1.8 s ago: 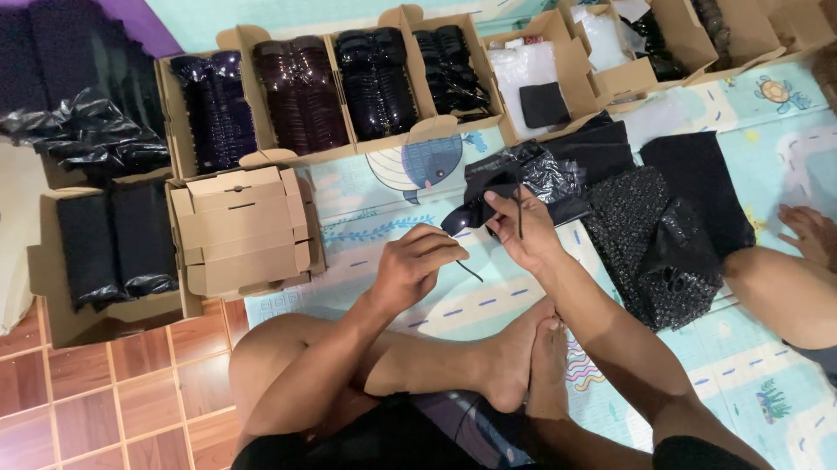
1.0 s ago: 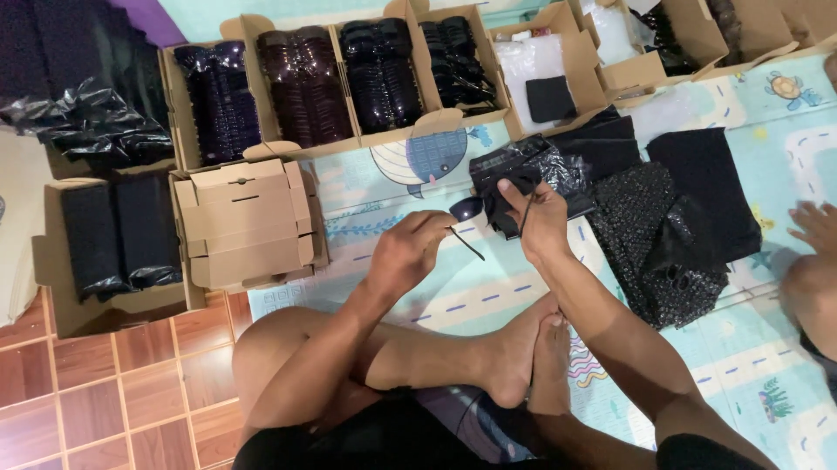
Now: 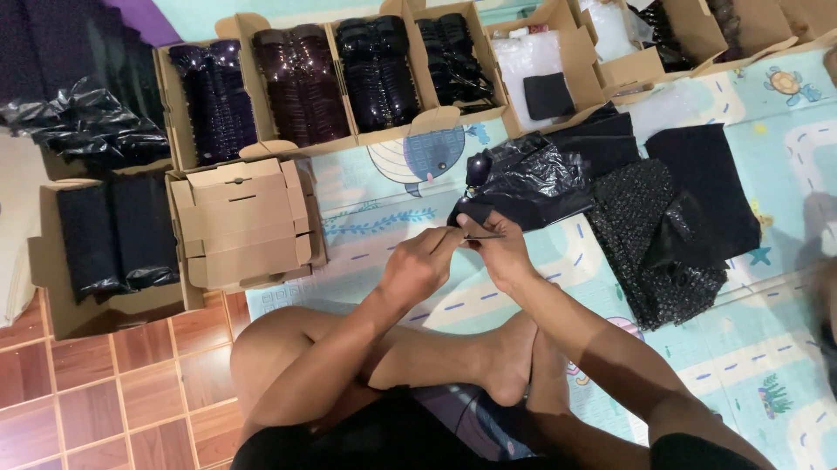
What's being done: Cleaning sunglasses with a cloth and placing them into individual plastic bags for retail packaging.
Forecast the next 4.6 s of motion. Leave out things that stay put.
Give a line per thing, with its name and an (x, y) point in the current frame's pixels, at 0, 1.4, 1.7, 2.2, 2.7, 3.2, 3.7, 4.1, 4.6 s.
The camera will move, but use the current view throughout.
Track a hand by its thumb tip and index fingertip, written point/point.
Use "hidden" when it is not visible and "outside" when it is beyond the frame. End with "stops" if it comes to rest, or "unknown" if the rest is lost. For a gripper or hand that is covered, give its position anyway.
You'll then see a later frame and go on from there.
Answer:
dark sunglasses: (476, 191) (484, 230) (506, 223) (505, 245) (473, 216) (408, 235) (418, 225) (434, 242) (449, 229)
black cleaning cloth: (473, 215) (468, 208) (480, 205) (481, 203) (467, 221) (434, 260) (476, 219) (512, 177) (512, 177)
left hand: (445, 237)/(463, 237) (459, 237)/(472, 232) (428, 225)/(450, 225) (477, 252)/(480, 262) (436, 205)/(450, 214) (421, 210)/(420, 210) (410, 210)/(427, 212) (434, 220)/(444, 220) (441, 216)/(439, 219)
right hand: (456, 215)/(463, 221) (474, 211)/(476, 215) (475, 205)/(471, 214) (479, 204)/(477, 199) (457, 221)/(457, 230) (437, 261)/(430, 260) (476, 219)/(480, 223) (479, 202)/(474, 186) (485, 203)/(478, 190)

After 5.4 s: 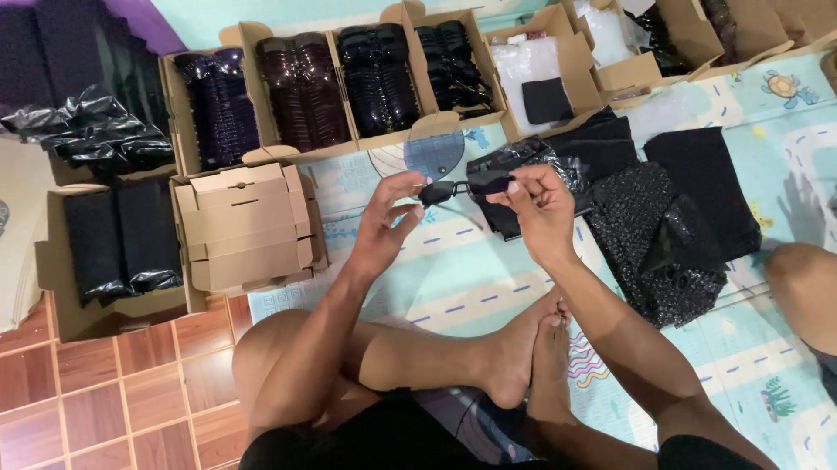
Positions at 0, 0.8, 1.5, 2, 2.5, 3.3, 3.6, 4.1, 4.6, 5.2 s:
dark sunglasses: (463, 188) (446, 203) (441, 192) (458, 171) (423, 207) (429, 208) (416, 225) (410, 228) (401, 226) (386, 210)
left hand: (420, 207)/(418, 175) (395, 196)/(390, 184) (401, 196)/(380, 189) (408, 201)/(415, 176) (434, 197)/(434, 201) (438, 209)/(441, 203) (423, 226)/(434, 220) (417, 228)/(420, 224) (410, 225)/(415, 223) (392, 209)/(405, 206)
right hand: (513, 185)/(511, 178) (489, 197)/(488, 186) (489, 199)/(489, 187) (495, 193)/(496, 189) (449, 247)/(453, 240) (461, 206)/(463, 201) (490, 119)/(490, 115) (491, 90)/(490, 78) (499, 82)/(490, 79) (496, 104)/(498, 104)

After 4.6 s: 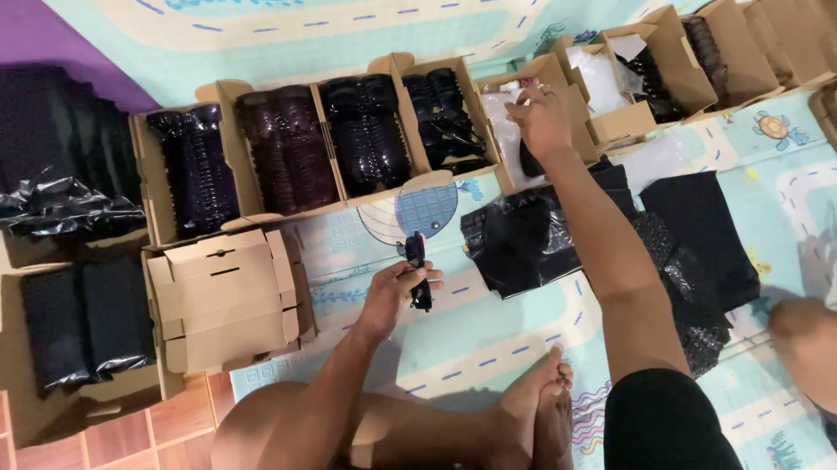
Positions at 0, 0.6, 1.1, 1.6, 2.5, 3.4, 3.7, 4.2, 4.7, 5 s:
dark sunglasses: (417, 270) (403, 260) (432, 292) (437, 292) (401, 240) (472, 224) (480, 218) (467, 233) (454, 237) (451, 241)
clear plastic bag: hidden (517, 146) (456, 293) (453, 327) (418, 242) (409, 259) (413, 257) (411, 250) (400, 247) (399, 247)
left hand: (426, 270)/(431, 265) (410, 260)/(422, 255) (445, 299)/(446, 288) (449, 296)/(449, 294) (389, 230)/(409, 226) (399, 245)/(413, 253) (423, 258)/(412, 242) (399, 242)/(414, 250) (390, 239)/(397, 236) (390, 238)/(396, 234)
right hand: (514, 113)/(505, 111) (516, 149)/(518, 150) (455, 282)/(462, 271) (453, 266)/(460, 263) (432, 267)/(434, 256) (528, 231)/(527, 223) (536, 229)/(531, 221) (523, 237)/(522, 230) (507, 244)/(502, 238) (504, 249)/(500, 243)

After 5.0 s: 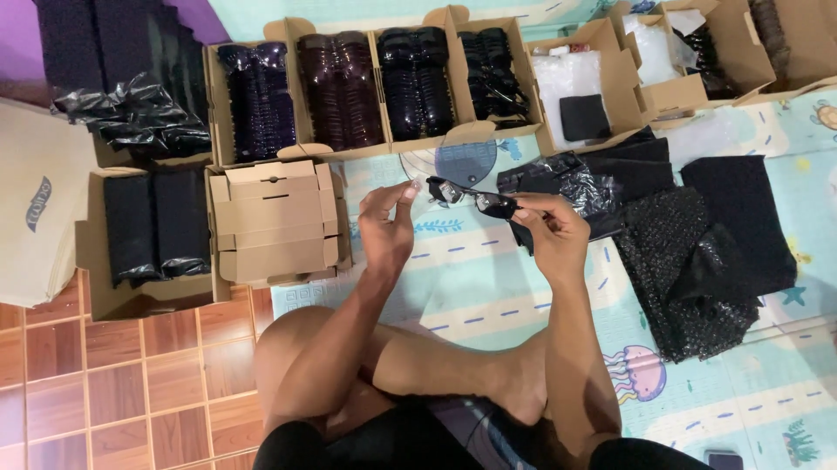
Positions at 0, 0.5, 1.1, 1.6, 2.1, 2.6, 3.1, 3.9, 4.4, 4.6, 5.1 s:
dark sunglasses: (472, 197) (465, 214) (482, 217) (456, 242) (447, 248) (454, 223) (462, 214) (467, 212) (443, 259) (440, 246) (439, 237)
clear plastic bag: (420, 198) (417, 202) (445, 224) (447, 244) (447, 245) (457, 215) (466, 207) (468, 204) (447, 251) (445, 233) (444, 231)
left hand: (412, 189)/(418, 186) (414, 191)/(421, 186) (449, 218)/(454, 213) (463, 236)/(467, 231) (469, 251)/(464, 223) (431, 222)/(428, 212) (425, 190)/(436, 188) (425, 196)/(424, 183) (459, 229)/(463, 229) (449, 216)/(451, 218) (455, 219)/(452, 223)
right hand: (524, 208)/(521, 202) (518, 219)/(511, 217) (534, 210)/(528, 205) (492, 227)/(488, 221) (465, 247)/(461, 241) (499, 218)/(497, 215) (510, 206)/(502, 209) (520, 196)/(542, 197) (471, 219)/(484, 206) (475, 216)/(478, 206) (459, 229)/(461, 214)

